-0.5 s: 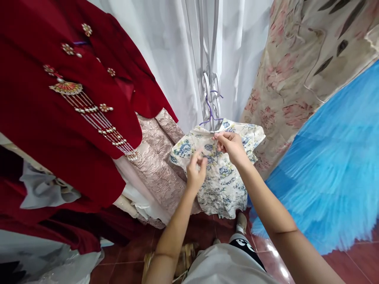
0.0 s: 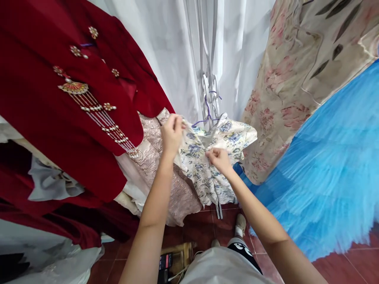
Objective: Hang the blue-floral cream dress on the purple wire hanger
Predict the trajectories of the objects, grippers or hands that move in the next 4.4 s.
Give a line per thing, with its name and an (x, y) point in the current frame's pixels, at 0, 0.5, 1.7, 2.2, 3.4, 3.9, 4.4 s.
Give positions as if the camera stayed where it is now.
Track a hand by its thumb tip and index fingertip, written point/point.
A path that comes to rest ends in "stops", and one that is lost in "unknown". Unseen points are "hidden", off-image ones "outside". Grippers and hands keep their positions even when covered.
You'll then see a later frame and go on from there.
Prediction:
blue-floral cream dress: (208, 162) (214, 172) (211, 174) (213, 159) (210, 188) (209, 165) (211, 168)
left hand: (179, 119)/(183, 124) (188, 168)/(195, 170) (183, 181)/(182, 184) (161, 149)/(166, 147) unknown
right hand: (206, 152)/(209, 159) (202, 179)/(202, 175) (218, 129)/(220, 136) (226, 130)/(229, 138) (201, 180)/(208, 188) (242, 196)/(248, 209) (236, 188)/(238, 197)

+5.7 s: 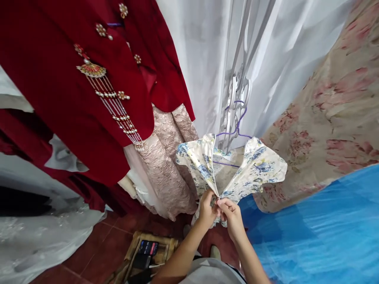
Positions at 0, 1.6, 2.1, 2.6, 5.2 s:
blue-floral cream dress: (228, 175) (216, 160) (219, 171) (222, 202) (205, 189)
left hand: (219, 199)/(219, 197) (189, 120)/(189, 124) unknown
right hand: (218, 200)/(217, 208) (215, 162)/(219, 172) (210, 187)/(212, 194) (219, 218)/(219, 215) (235, 173)/(239, 179)

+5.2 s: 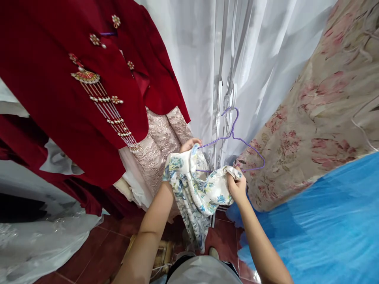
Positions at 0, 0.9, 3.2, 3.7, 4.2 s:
blue-floral cream dress: (198, 189) (216, 184) (212, 189) (215, 176) (208, 172)
purple wire hanger: (230, 146) (234, 143) hidden (223, 138) (223, 138)
right hand: (228, 173)/(232, 179) (257, 179)/(260, 184) (242, 206)/(241, 194) (217, 185)/(219, 183) (210, 184)/(212, 186)

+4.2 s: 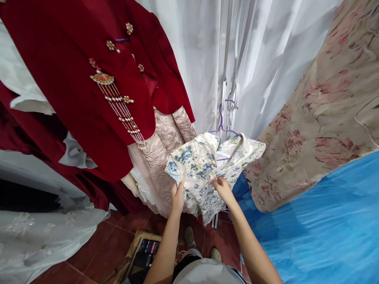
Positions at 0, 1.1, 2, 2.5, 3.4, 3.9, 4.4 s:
blue-floral cream dress: (210, 170) (222, 175) (213, 169) (219, 188) (218, 203) (207, 187) (199, 173)
purple wire hanger: (224, 136) (224, 136) (224, 136) (224, 136) (224, 136) (205, 134) (208, 133)
left hand: (182, 181)/(181, 179) (214, 199)/(214, 202) (161, 120)/(164, 128) (180, 178)/(183, 186) (192, 190)/(197, 192) (172, 175)/(175, 173) (167, 141)/(169, 139)
right hand: (212, 181)/(214, 184) (217, 143)/(216, 153) (203, 183)/(202, 189) (188, 196)/(195, 176) (235, 177)/(242, 185) (235, 169)/(245, 179) (238, 166)/(251, 177)

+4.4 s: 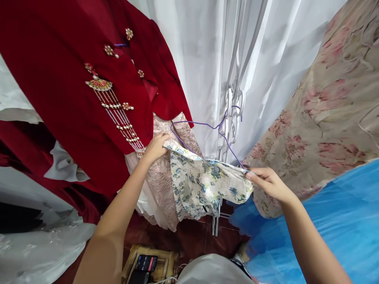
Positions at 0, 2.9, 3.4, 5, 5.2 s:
blue-floral cream dress: (204, 183) (221, 183) (217, 181) (230, 185) (230, 183)
purple wire hanger: (212, 140) (233, 143) stops
left hand: (168, 149)/(170, 146) (191, 184)/(203, 181) (191, 193)/(185, 186) (224, 160)/(227, 155) (228, 152)/(230, 155)
right hand: (247, 176)/(259, 186) (227, 191)/(232, 189) (219, 194)/(221, 204) (233, 157)/(230, 168) (230, 157)/(227, 167)

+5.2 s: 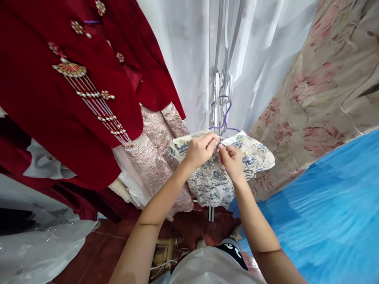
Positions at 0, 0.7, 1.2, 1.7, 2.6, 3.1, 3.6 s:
blue-floral cream dress: (219, 170) (202, 174) (199, 218) (225, 217) (214, 198) (207, 181) (205, 176)
purple wire hanger: (224, 129) (224, 129) (224, 129) (224, 129) (224, 129) (233, 136) hidden
right hand: (219, 144)/(217, 154) (196, 186)/(199, 195) (204, 200)/(208, 202) (277, 197)/(274, 205) (261, 195)/(258, 192) (234, 155)/(233, 154) (225, 162)/(225, 169)

